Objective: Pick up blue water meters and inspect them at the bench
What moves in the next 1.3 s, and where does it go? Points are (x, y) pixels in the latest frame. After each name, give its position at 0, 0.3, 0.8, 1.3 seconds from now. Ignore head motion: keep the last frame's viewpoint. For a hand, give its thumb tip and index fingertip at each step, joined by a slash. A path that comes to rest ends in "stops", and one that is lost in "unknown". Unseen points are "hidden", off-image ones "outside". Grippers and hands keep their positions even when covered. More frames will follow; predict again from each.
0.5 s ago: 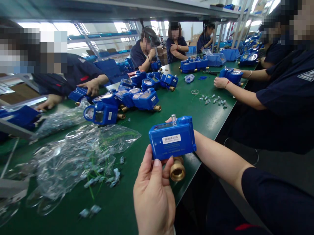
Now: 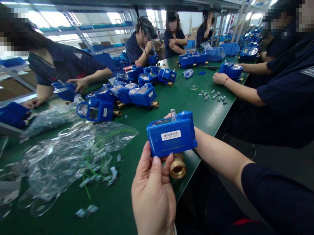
blue water meter with brass fitting: (172, 138) (172, 138) (171, 140) (158, 154)
left hand: (158, 157)/(149, 143) (158, 158)/(150, 143) (156, 159)/(147, 146) (139, 167)/(135, 156)
right hand: (189, 121)/(182, 128) (185, 123)/(171, 134) (164, 119)/(160, 128) (165, 122)/(167, 129)

